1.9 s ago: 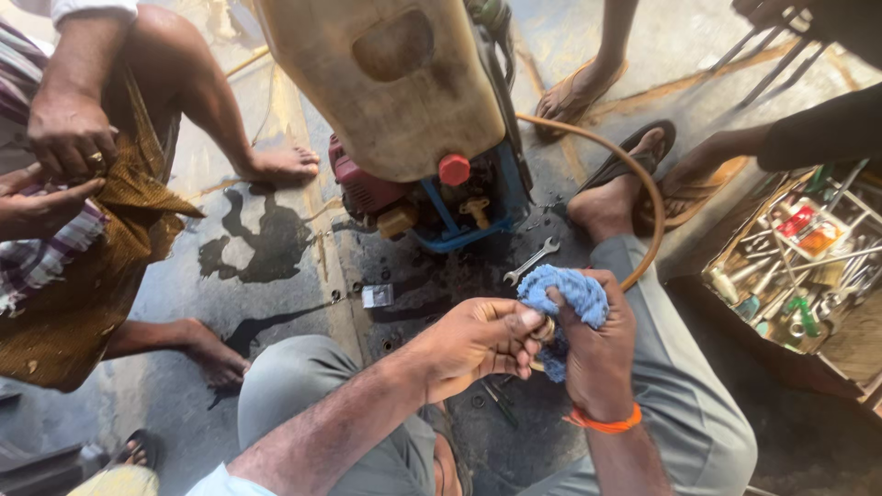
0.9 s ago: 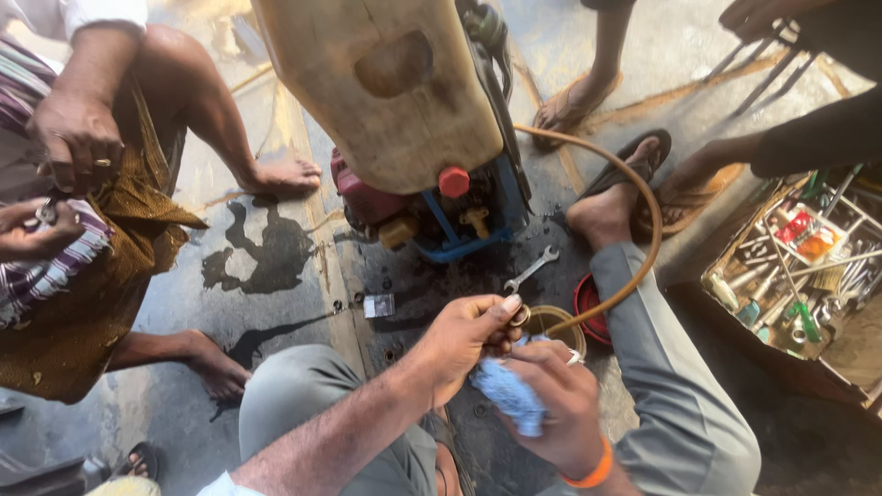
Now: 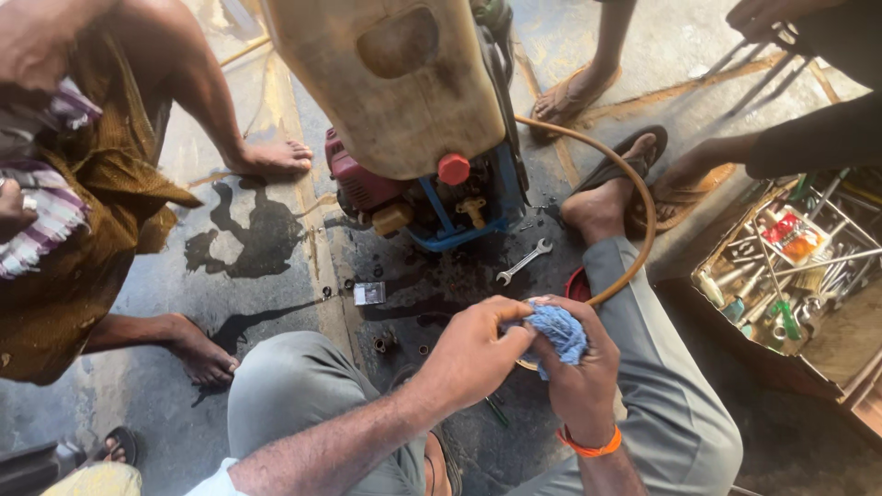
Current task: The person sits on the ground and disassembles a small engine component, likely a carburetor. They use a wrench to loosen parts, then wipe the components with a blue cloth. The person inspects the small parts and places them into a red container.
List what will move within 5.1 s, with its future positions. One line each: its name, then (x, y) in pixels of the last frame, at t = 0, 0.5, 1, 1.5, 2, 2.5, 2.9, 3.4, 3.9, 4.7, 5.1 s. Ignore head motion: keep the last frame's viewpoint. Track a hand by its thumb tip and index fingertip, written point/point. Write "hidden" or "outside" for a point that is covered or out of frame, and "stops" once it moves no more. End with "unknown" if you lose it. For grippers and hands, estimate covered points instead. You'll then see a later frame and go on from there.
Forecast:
blue cloth: (555, 333) (567, 333) (565, 350) (579, 347) (563, 359) (566, 357) (599, 350) (552, 346) (546, 352) (573, 345) (563, 353)
small brass fitting: (533, 312) (550, 333) (543, 337) hidden hidden hidden (536, 314) hidden hidden (542, 336) (541, 332)
left hand: (528, 327)/(533, 315) (549, 355)/(547, 330) (544, 342)/(549, 322) (543, 353)/(547, 322) (545, 345)/(548, 320) (551, 341)/(548, 325) (534, 307)/(534, 322) (534, 321)/(530, 345) (525, 325)/(524, 353) (534, 332)/(530, 363) (533, 324)/(533, 357)
right hand: (530, 327)/(542, 301) (581, 300)/(565, 298) (571, 320)/(554, 309) (561, 337)/(571, 312) (576, 329)/(556, 315) (582, 325)/(563, 316) (628, 323)/(610, 311) (544, 328)/(547, 305) (540, 348)/(548, 310) (611, 312)/(568, 301) (541, 348)/(534, 326)

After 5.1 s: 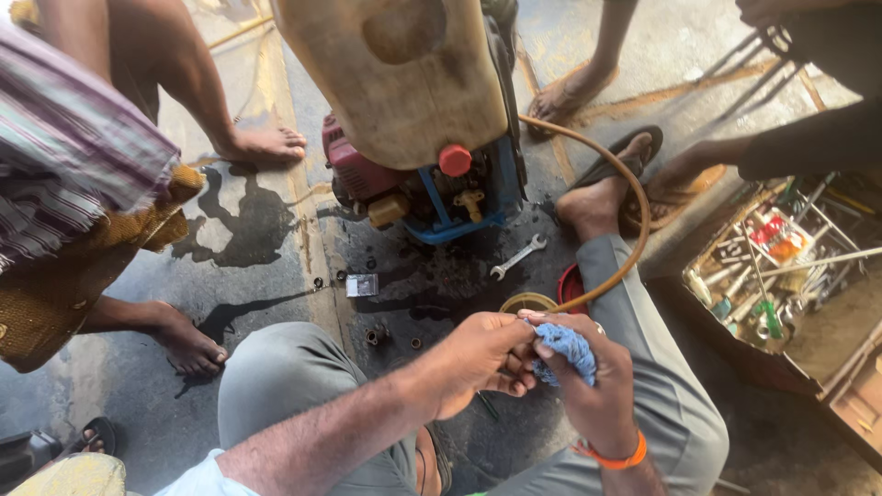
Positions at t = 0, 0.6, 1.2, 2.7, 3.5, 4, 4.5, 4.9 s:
blue cloth: (565, 351) (596, 343) (589, 362) (560, 401) (573, 434) (566, 390) (570, 404) (586, 428)
small brass fitting: (543, 331) (542, 326) (527, 325) (560, 350) (550, 369) (564, 348) (569, 359) (561, 361)
left hand: (535, 323)/(535, 356) (539, 323)/(531, 347) (523, 303)/(517, 317) (554, 362)/(550, 350) (557, 391)/(560, 359) (560, 360)/(550, 355) (564, 367)/(556, 347) (571, 387)/(570, 355)
right hand: (543, 346)/(536, 325) (638, 323)/(597, 299) (633, 322)/(595, 315) (565, 398)/(559, 358) (581, 388)/(546, 365) (565, 397)/(565, 361) (578, 397)/(568, 364) (601, 388)/(562, 372)

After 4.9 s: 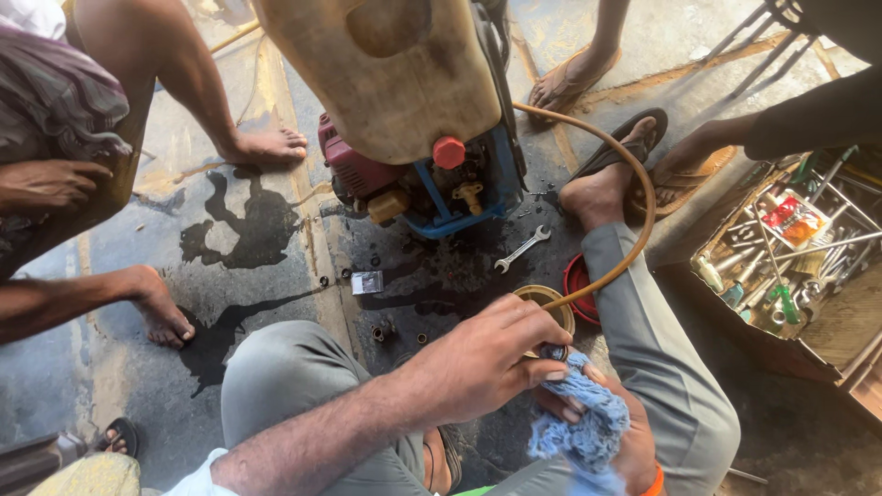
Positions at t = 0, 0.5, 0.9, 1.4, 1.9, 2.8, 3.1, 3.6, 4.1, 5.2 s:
blue cloth: (583, 420) (618, 381) (522, 302) (521, 307) (561, 337) (471, 433) stops
small brass fitting: (555, 353) (519, 319) (506, 313) (492, 307) (480, 301) (506, 306) (505, 313) (457, 345) hidden hidden
left hand: (564, 378)/(564, 346) (506, 279)/(540, 301) (522, 303)/(542, 313) (501, 303)/(509, 303) (475, 245)/(504, 273) (497, 298)/(500, 256) (493, 246)/(464, 216) (420, 203)/(429, 187) (401, 197)/(414, 183) (513, 341)/(519, 305)
right hand: (599, 380)/(559, 364) (649, 341)/(625, 330) (518, 337)/(535, 281) (530, 332)/(552, 294) (569, 310)/(557, 318) (495, 317)/(505, 289) (520, 308)/(500, 295) (452, 358)/(453, 342) (437, 337)/(445, 320) (538, 313)/(505, 312)

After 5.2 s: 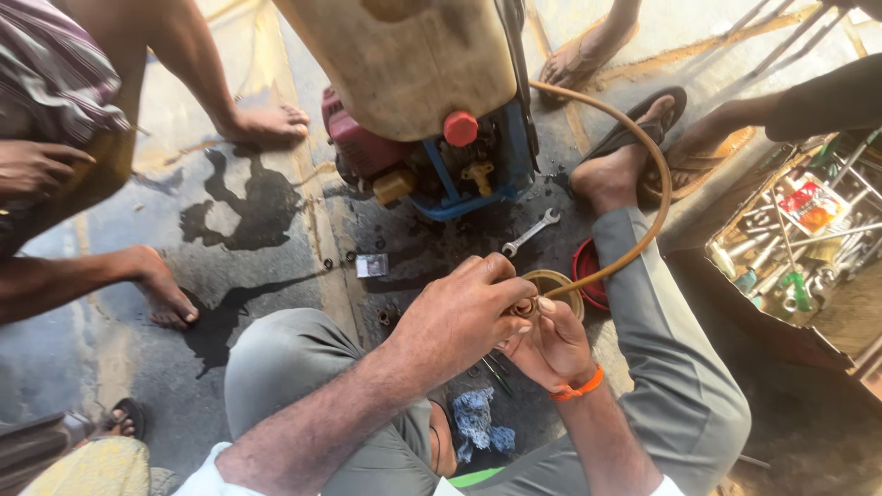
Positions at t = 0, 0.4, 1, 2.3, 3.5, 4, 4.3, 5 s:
blue cloth: (477, 422) (487, 392) (505, 338) (554, 278) (579, 380) (589, 391) (570, 390) (619, 380)
small brass fitting: (524, 306) (476, 253) (469, 248) (525, 305) hidden hidden (558, 327) (501, 278)
left hand: (523, 330)/(530, 293) (497, 265)/(508, 244) (452, 233)/(481, 238) (525, 294)/(538, 295) (556, 320)/(557, 302) (560, 342)/(567, 318) (556, 335)/(556, 324) (510, 268)/(513, 271)
right hand: (548, 301)/(514, 299) (440, 446)/(430, 423) (516, 347)/(502, 305) (556, 290)/(553, 264) (604, 386)/(540, 337) (614, 385)/(561, 341) (583, 392)/(563, 332) (668, 371)/(609, 325)

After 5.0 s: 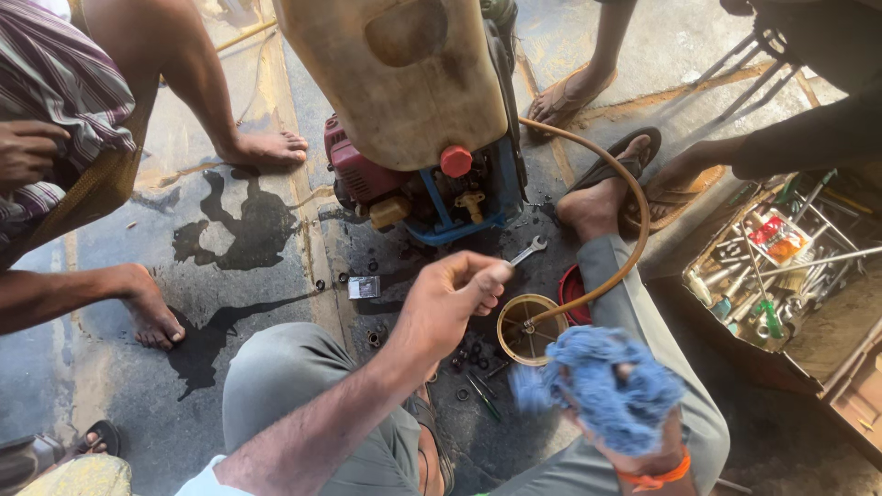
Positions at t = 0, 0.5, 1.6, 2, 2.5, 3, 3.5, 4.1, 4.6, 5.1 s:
blue cloth: (606, 386) (548, 327) (539, 310) (548, 319) (580, 328) (589, 346) (555, 350) (566, 346) (574, 348) (473, 362)
small brass fitting: (496, 287) hidden hidden hidden (568, 310) hidden hidden (541, 298) (530, 297) hidden
left hand: (506, 277)/(507, 281) (515, 277)/(536, 308) (519, 292)/(535, 316) (537, 316)/(545, 314) (564, 336)/(560, 319) (539, 314)/(548, 324) (528, 307)/(550, 325) (537, 311)/(534, 312) (520, 299)/(515, 292) (494, 254)/(469, 234)
right hand: (652, 374)/(597, 332) (560, 329)/(566, 282) (544, 313)/(547, 292) (566, 311)/(548, 293) (585, 311)/(571, 293) (555, 328)/(558, 301) (538, 364)/(544, 341) (537, 345)/(549, 323) (539, 342)/(547, 298) (465, 372)/(474, 358)

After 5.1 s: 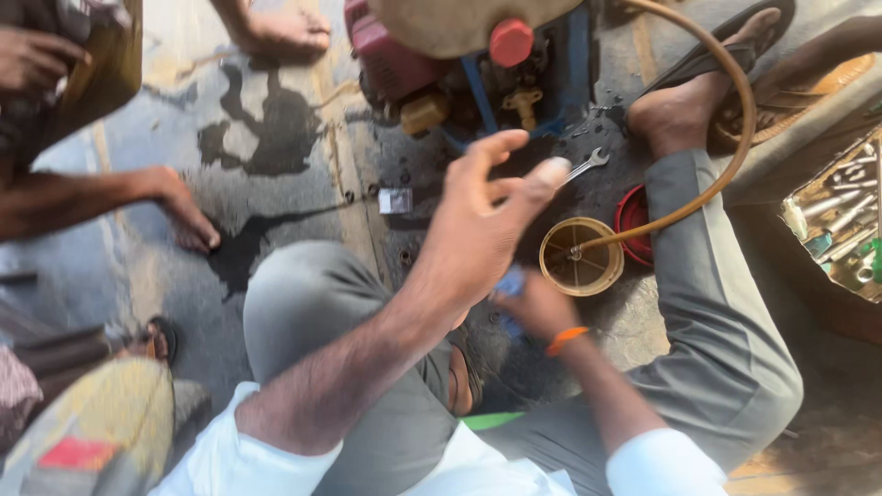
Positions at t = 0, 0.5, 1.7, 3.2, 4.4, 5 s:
blue cloth: (509, 296) (511, 302) (489, 409) (489, 409) (489, 409) hidden
small dark metal valve part: hidden hidden hidden (560, 248) (592, 264) (673, 279)
left hand: (556, 174)/(521, 146) (542, 182)/(545, 181) (543, 239)/(550, 204) (565, 262)/(552, 246) (577, 164)/(575, 161) (671, 188)/(794, 239)
right hand: (495, 301)/(506, 287) (498, 304)/(515, 290) (555, 237)/(540, 217) (564, 265)/(567, 235) (595, 265)/(583, 253) (704, 349)/(709, 294)

